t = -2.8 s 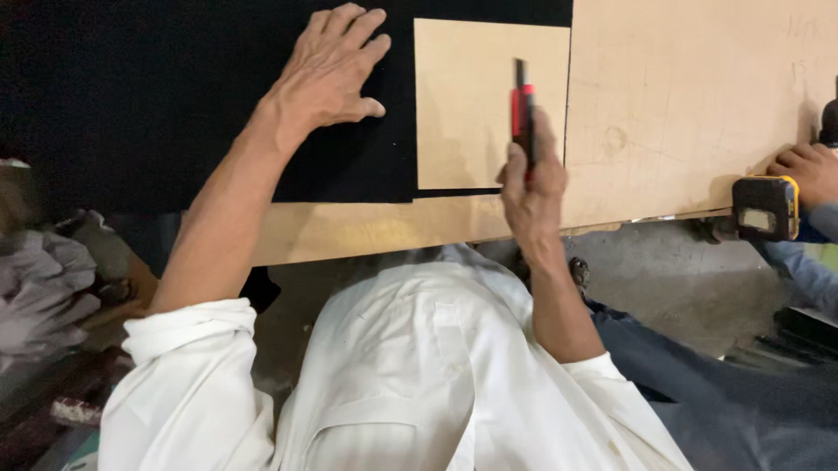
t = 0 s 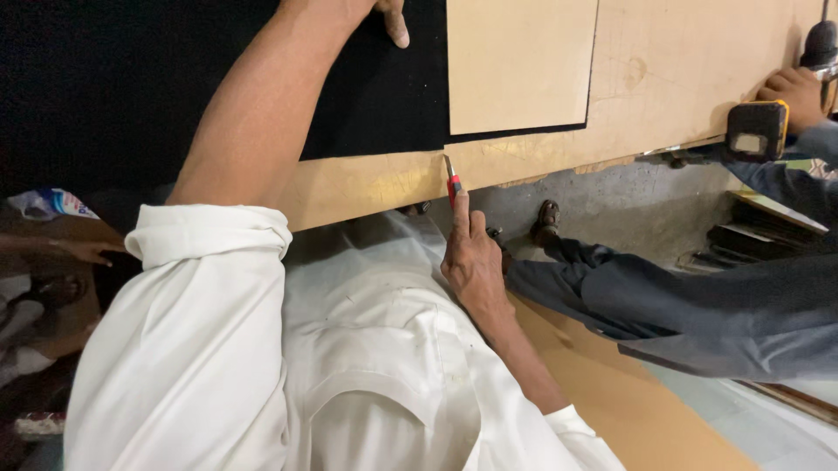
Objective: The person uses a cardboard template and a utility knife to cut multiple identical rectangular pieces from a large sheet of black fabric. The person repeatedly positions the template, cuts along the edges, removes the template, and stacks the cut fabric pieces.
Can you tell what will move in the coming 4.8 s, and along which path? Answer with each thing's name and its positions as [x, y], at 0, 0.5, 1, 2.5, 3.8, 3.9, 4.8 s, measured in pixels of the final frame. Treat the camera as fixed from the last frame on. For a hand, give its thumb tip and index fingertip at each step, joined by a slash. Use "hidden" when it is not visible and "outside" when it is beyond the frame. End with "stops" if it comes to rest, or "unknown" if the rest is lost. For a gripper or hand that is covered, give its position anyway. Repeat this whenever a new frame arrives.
red and black utility knife: [454, 191] outside outside outside outside outside outside
square tan cardboard template: [519, 59] [519, 59] [519, 59] [519, 59] [519, 59] [519, 59] [573, 53]
right hand: [460, 238]/[471, 188] outside outside outside outside outside [650, 55]/[640, 56]

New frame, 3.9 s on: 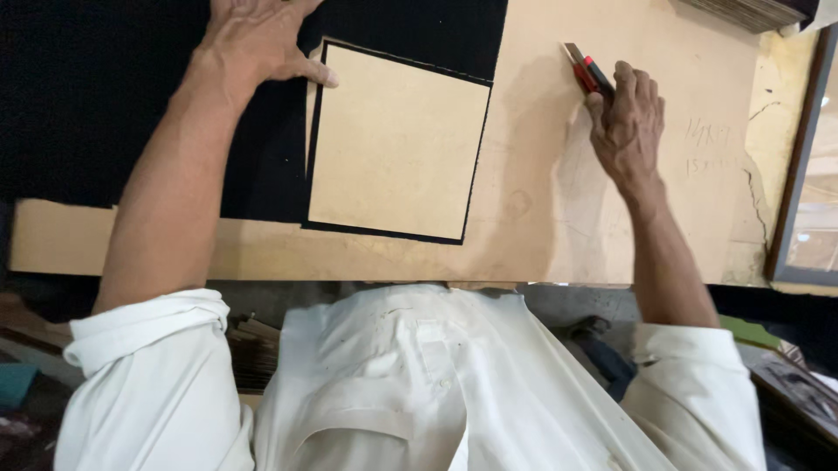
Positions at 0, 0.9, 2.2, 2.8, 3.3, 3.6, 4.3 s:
square tan cardboard template: [397, 145] [447, 180] [295, 159] [342, 203] [457, 204] [526, 215] [574, 200]
large black fabric sheet: [111, 85] [111, 85] [111, 85] [111, 85] [111, 85] [111, 85] [115, 25]
cut black fabric square: [393, 148] [393, 148] [521, 183] outside outside outside outside
left hand: [332, 87]/outside [314, 52]/outside [233, 141]/[247, 122] [259, 192]/[260, 174] [382, 166]/[384, 155] [398, 169]/[394, 149] [296, 189]/[262, 184]
right hand: [598, 95]/[615, 72] [518, 199]/[511, 197] [540, 136]/[535, 114] outside [532, 203]/[535, 181] [591, 247]/[603, 230] [627, 249]/[638, 231]

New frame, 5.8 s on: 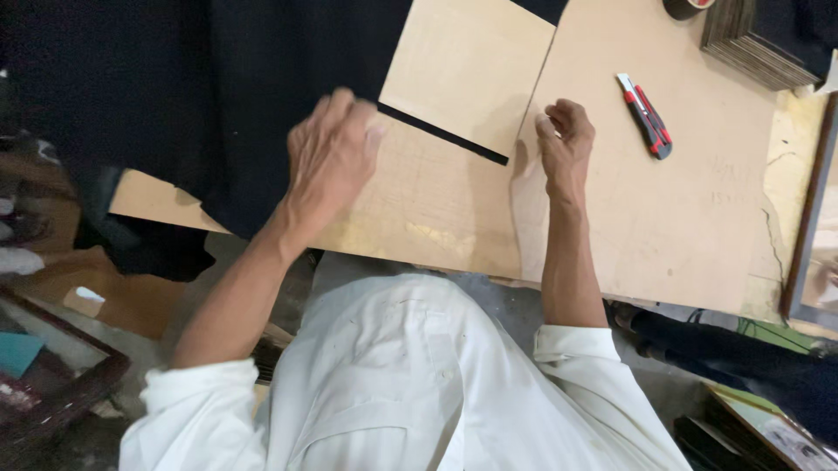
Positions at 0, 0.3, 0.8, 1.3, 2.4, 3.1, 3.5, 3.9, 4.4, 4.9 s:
red and black utility knife: [646, 116] [646, 116] [646, 116] [646, 116] [646, 116] [646, 116] [646, 116] [646, 116] [637, 112] [466, 23]
left hand: [375, 137]/[364, 122] [392, 42]/[392, 27] [384, 43]/[390, 49] [385, 42]/[397, 41] [382, 47]/[391, 47] [386, 50]/[394, 46] [384, 54]/[392, 48] [387, 49]/[395, 42] outside outside
right hand: [541, 118]/[557, 101] [527, 106]/[541, 89] [530, 111]/[543, 96] [528, 118]/[541, 102] [522, 129]/[536, 109] [522, 129]/[539, 109] [519, 129]/[536, 111] [521, 131]/[536, 111] [636, 139]/[652, 115] [454, 48]/[484, 18]

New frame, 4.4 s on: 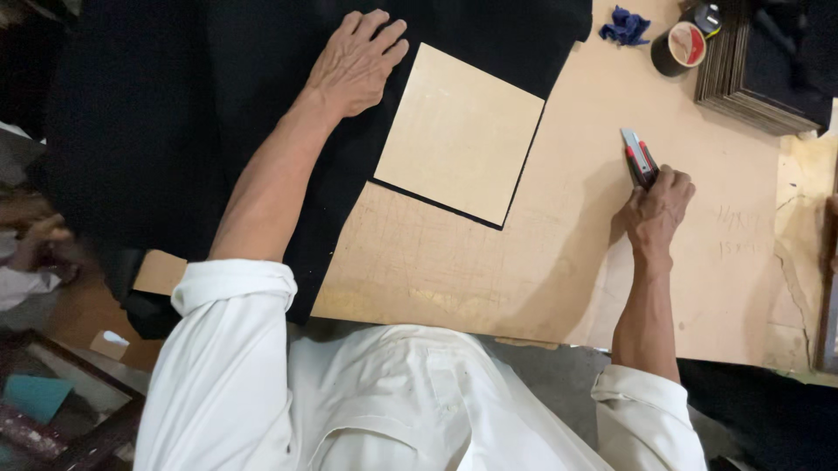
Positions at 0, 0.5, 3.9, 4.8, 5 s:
red and black utility knife: [642, 165] [461, 98] [468, 144] [422, 18] [423, 20]
right hand: [642, 191]/[656, 168] [451, 123]/[480, 93] [463, 171]/[478, 141] [449, 36]/[433, 8] [451, 35]/[433, 8]

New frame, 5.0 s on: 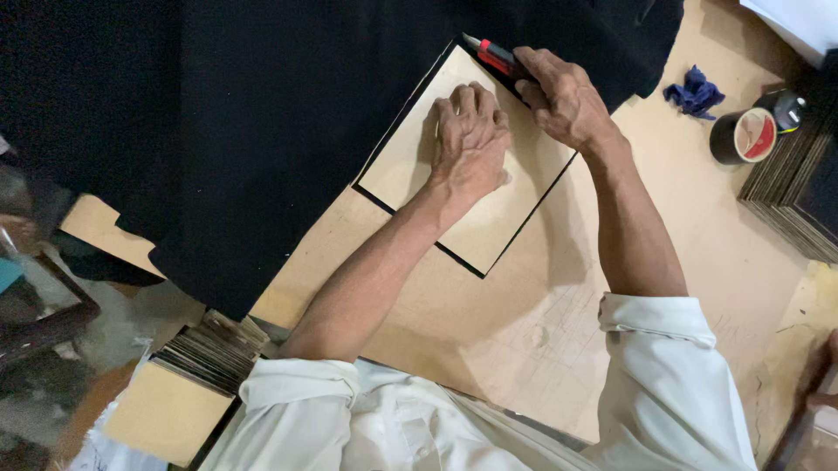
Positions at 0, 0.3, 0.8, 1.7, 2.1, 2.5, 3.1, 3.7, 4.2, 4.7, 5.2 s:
red and black utility knife: [500, 60] [498, 64] [501, 64] [500, 67] [531, 96] [585, 138] [655, 201] [672, 245] stops
square tan cardboard template: [467, 161] [467, 161] [467, 161] [467, 161] [467, 161] [467, 161] [467, 161] [490, 168] [497, 197] [468, 157] [403, 104]
cut black fabric square: hidden hidden hidden hidden hidden hidden [488, 168] [488, 168] [488, 168] [488, 168] [472, 194]
left hand: [495, 175]/[492, 113] [482, 122]/[472, 49] [482, 111]/outside [478, 114]/[428, 2] [472, 109]/[432, 6] [470, 107]/[436, 7] [483, 107]/outside [452, 170]/[428, 129] [436, 157]/[428, 141] [381, 123]/[385, 113] [335, 129]/[349, 107]
right hand: [525, 83]/[516, 48] [520, 87]/[511, 51] [520, 90]/[515, 56] [521, 95]/[517, 55] [551, 122]/[546, 87] [610, 170]/[601, 133] [669, 227]/[673, 208] [526, 256]/[539, 245] [527, 285]/[550, 253] [519, 233]/[578, 232] [515, 221]/[533, 209]

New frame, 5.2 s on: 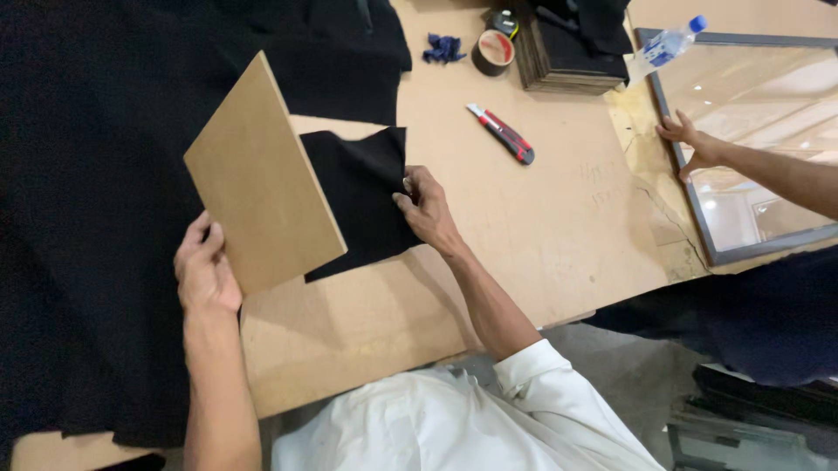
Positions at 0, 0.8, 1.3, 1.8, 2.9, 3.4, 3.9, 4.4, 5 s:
square tan cardboard template: [262, 177] [247, 202] [394, 205] [511, 259] hidden [525, 228] [483, 212] stops
large black fabric sheet: [118, 157] [118, 157] [118, 157] [118, 157] [156, 191] [150, 290] [135, 279] [140, 286] [152, 241]
cut black fabric square: [356, 199] outside outside outside outside hidden hidden hidden hidden
left hand: [219, 224]/[220, 204] [205, 239]/[196, 221] [326, 240]/[310, 214] [369, 145]/[367, 140] outside [312, 284]/[298, 272] [319, 350]/[315, 353] [337, 360]/[332, 340] [262, 360]/[259, 359]
right hand: [400, 194]/[404, 177] outside [472, 211]/[472, 200] [578, 295]/[579, 280] unknown

